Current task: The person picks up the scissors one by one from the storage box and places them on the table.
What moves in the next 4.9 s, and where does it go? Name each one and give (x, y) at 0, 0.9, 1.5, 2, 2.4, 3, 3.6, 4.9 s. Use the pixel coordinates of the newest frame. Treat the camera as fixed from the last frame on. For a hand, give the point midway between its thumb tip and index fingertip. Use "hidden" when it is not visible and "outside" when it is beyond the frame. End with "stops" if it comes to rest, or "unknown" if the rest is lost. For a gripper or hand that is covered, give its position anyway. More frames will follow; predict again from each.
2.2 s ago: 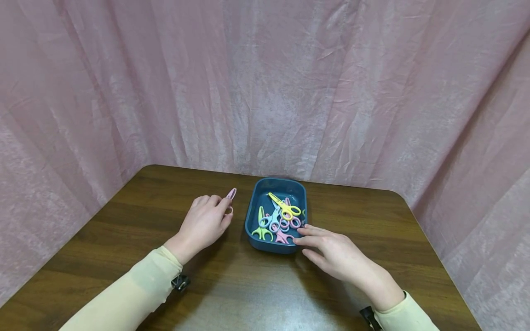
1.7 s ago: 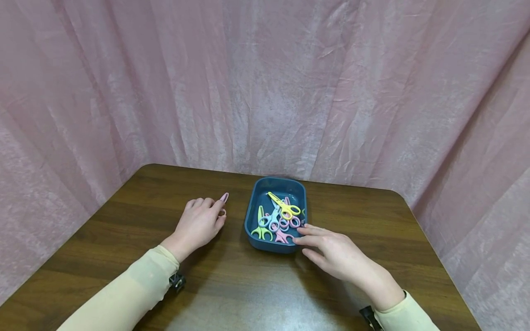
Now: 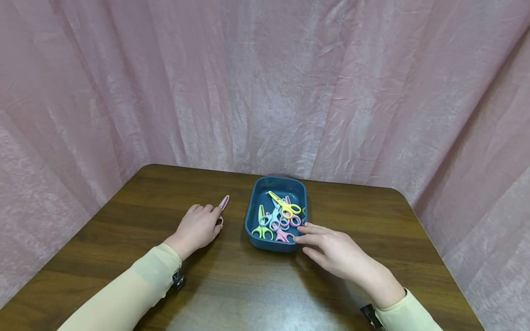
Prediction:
light pink scissors: (221, 208) (221, 209) (220, 210) (219, 210) (218, 209) (209, 204) (200, 199) (182, 191)
left hand: (218, 218) (224, 224) (222, 229) (222, 230) (222, 227) (214, 222) (206, 218) (191, 206)

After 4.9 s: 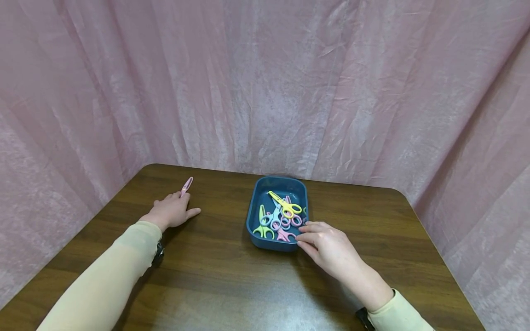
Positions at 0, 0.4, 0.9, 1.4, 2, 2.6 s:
light pink scissors: (184, 190) (179, 188) (170, 185) (164, 183) (159, 180) (155, 177)
left hand: (192, 206) (187, 201) (180, 194) (174, 193) (169, 189) (165, 187)

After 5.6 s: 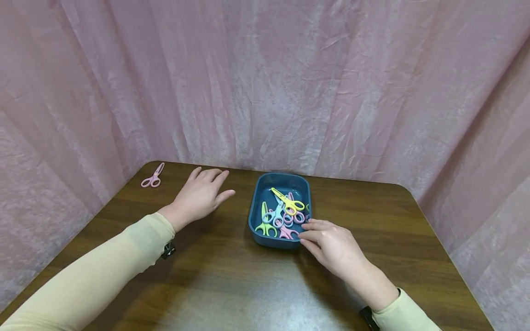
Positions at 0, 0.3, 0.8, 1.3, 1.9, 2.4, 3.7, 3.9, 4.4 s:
left hand: (228, 182) (242, 191) (262, 205) (281, 212) (294, 215) (297, 212) (291, 216) (288, 215) (286, 212)

